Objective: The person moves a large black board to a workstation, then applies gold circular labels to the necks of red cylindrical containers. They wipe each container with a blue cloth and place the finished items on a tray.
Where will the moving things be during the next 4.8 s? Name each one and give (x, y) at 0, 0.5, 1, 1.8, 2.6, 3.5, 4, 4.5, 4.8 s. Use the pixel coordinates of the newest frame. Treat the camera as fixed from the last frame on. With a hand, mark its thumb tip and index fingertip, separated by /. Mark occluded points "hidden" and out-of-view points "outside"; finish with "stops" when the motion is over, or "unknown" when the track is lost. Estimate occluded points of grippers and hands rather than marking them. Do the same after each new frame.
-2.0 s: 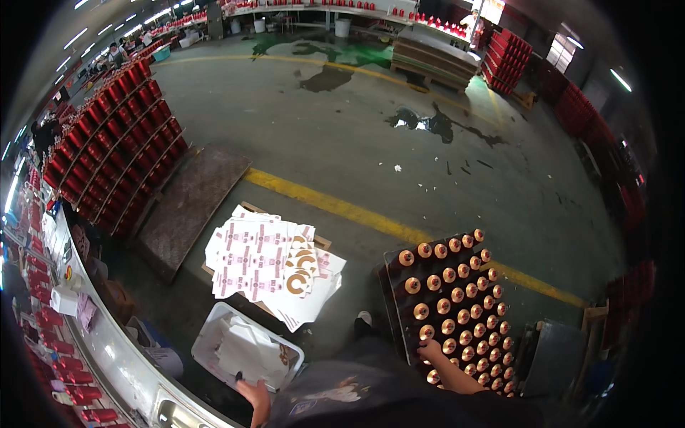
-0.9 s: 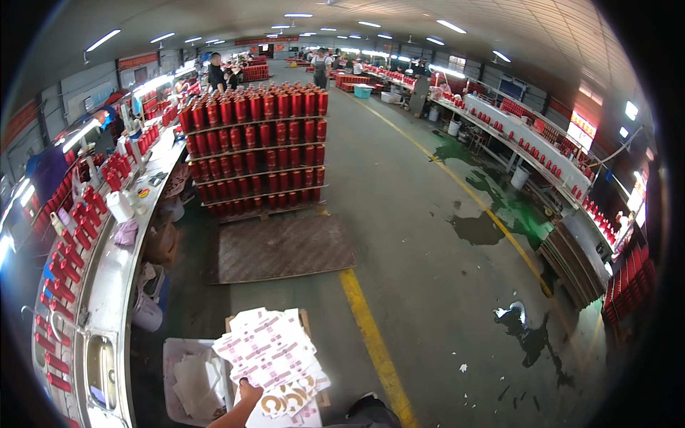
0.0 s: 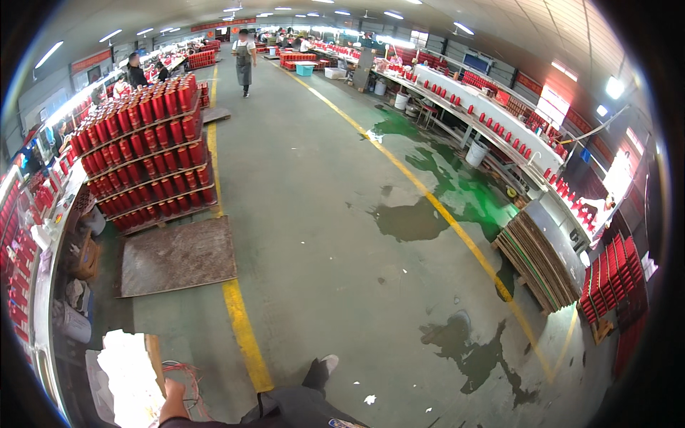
left hand: (180, 383)/(172, 379) (442, 265)/(440, 260) (378, 305)/(371, 307) (556, 233)/(554, 232) (547, 250)/(539, 249) (551, 253)/(546, 256) (557, 243)/(552, 248) (560, 260)/(557, 263) (553, 253)/(550, 257)
right hand: (379, 418)/(380, 417) (463, 367)/(461, 371) (523, 314)/(523, 316) (542, 345)/(541, 346) (577, 303)/(580, 308) (580, 290)/(580, 294) (583, 288)/(582, 291) (585, 280)/(586, 284) (577, 254)/(578, 251)

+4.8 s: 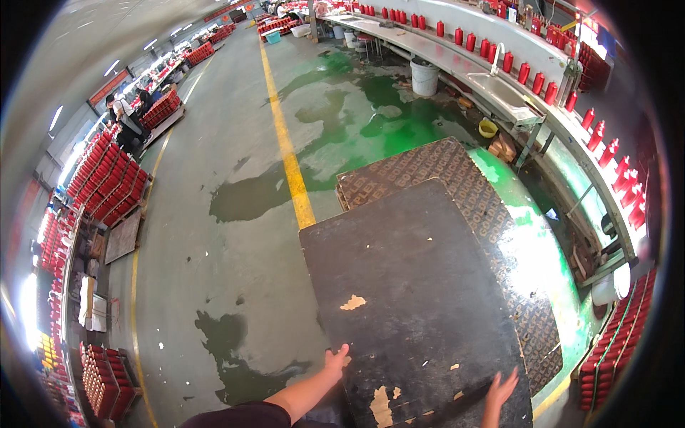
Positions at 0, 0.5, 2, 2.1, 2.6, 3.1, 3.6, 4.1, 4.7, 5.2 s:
large black board with chipped patches: (417, 316) (416, 329) (114, 370) (93, 362) (59, 297) (55, 305) (51, 323) (54, 332) (33, 323) (38, 350)
left hand: (347, 345)/(338, 347) (346, 372)/(339, 374) (129, 366)/(139, 356) (107, 368)/(115, 359) (73, 350)/(81, 349) (74, 353)/(80, 353) unknown
right hand: (499, 376)/(517, 368) (523, 364)/(530, 371) (56, 328)/(41, 312) (49, 309)/(44, 288) (39, 293)/(39, 279) (36, 319)/(34, 309) (35, 314)/(36, 309) (35, 322)/(34, 320) (32, 305)/(33, 304) (39, 320)/(42, 323)

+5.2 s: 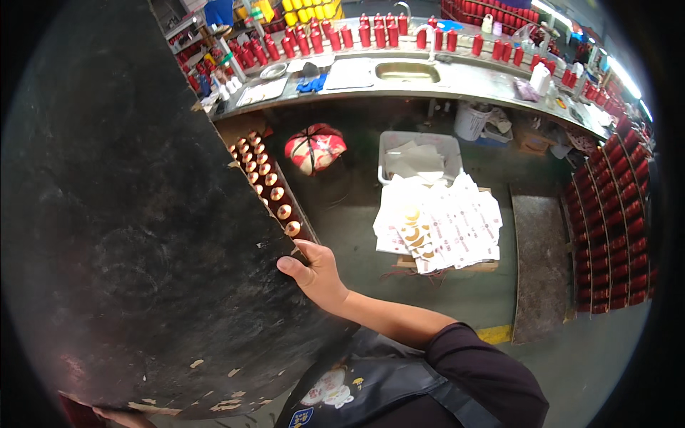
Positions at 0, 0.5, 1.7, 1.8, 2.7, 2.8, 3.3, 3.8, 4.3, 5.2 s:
large black board with chipped patches: (139, 246) (144, 288) (199, 212) (199, 214) (213, 238) (213, 235) (217, 246) (212, 248) (209, 243) (201, 261)
left hand: (98, 401)/(91, 396) (90, 422)/(80, 417) (103, 227)/(106, 254) (108, 236)/(110, 262) (132, 282)/(135, 303) (135, 282)/(137, 303) (147, 307)/(152, 327) (144, 315)/(148, 337) (144, 315)/(148, 336) (362, 360)/(383, 377)
right hand: (277, 260)/(285, 257) (222, 250)/(223, 247) (263, 174)/(267, 179) (263, 180)/(271, 189) (271, 200)/(273, 203) (265, 197)/(270, 200) (259, 203)/(268, 203) (258, 211)/(268, 210) (259, 209)/(267, 209) (274, 200)/(279, 199)

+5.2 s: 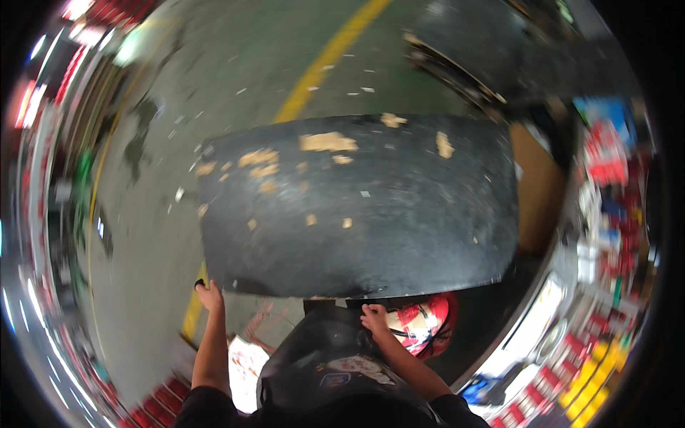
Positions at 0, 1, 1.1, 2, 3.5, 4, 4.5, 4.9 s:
large black board with chipped patches: (359, 209) (381, 164) (381, 160) (371, 168) (354, 175) stops
left hand: (212, 280)/(201, 280) (227, 287)/(230, 293) (222, 284)/(225, 290) (218, 266)/(221, 271) (213, 289)/(212, 289) (296, 230)/(293, 221) (454, 191)/(453, 181) (488, 211)/(495, 200)
right hand: (361, 304)/(368, 305) (336, 287)/(338, 285) (338, 289)/(340, 286) (315, 291)/(321, 288) (346, 341)/(347, 339) (362, 387)/(363, 385) (365, 361)/(366, 361) (387, 331)/(410, 347)

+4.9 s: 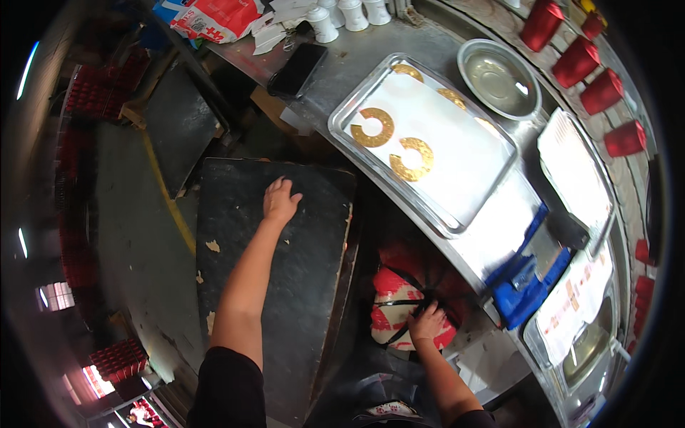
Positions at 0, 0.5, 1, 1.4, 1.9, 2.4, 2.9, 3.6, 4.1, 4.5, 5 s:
large black board with chipped patches: (273, 278) (273, 278) (273, 278) (306, 267) (322, 260) (326, 258) (327, 263) (317, 273) (300, 270) stops
left hand: (299, 196)/(290, 184) (303, 175)/(293, 164) (229, 349)/(219, 349) (213, 323)/(207, 325) (212, 307)/(214, 311) (213, 308)/(213, 312) (214, 313)/(209, 319) (300, 355)/(286, 360) (336, 371)/(332, 378) (342, 393)/(339, 396) (303, 319)/(285, 318)
right hand: (410, 317)/(439, 298) (409, 316)/(429, 303) (394, 325)/(409, 305) (340, 344)/(350, 334) (339, 337)/(349, 336) (336, 336)/(351, 333) (335, 336)/(346, 334) (333, 307)/(314, 278) (357, 290)/(341, 266) (441, 320)/(434, 299) (424, 330)/(425, 315)

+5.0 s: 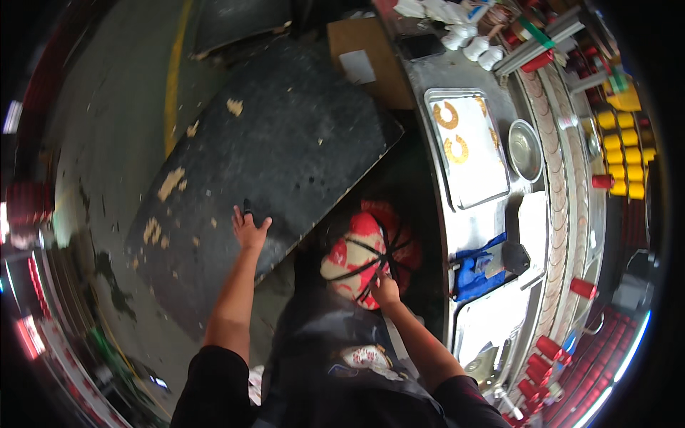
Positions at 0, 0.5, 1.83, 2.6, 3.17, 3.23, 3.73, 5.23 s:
large black board with chipped patches: (257, 177) (273, 179) (267, 175) (251, 172) (264, 179) stops
stool with red and cream strapped cushion: (371, 257) (371, 257) (371, 257) (371, 257) (375, 261) (374, 259) (346, 273) hidden
left hand: (269, 220)/(250, 211) (281, 216)/(260, 203) (268, 257)/(248, 254) (266, 256)/(245, 253) (319, 246)/(312, 241) (340, 246)/(330, 237) (354, 225)/(344, 217) (394, 214)/(387, 200)
right hand: (372, 281)/(376, 270) (334, 182)/(340, 155) (369, 96)/(387, 105) (333, 160)/(344, 130) (371, 292)/(393, 288) (383, 296)/(403, 296) (391, 284)/(396, 284) (406, 310)/(411, 309)

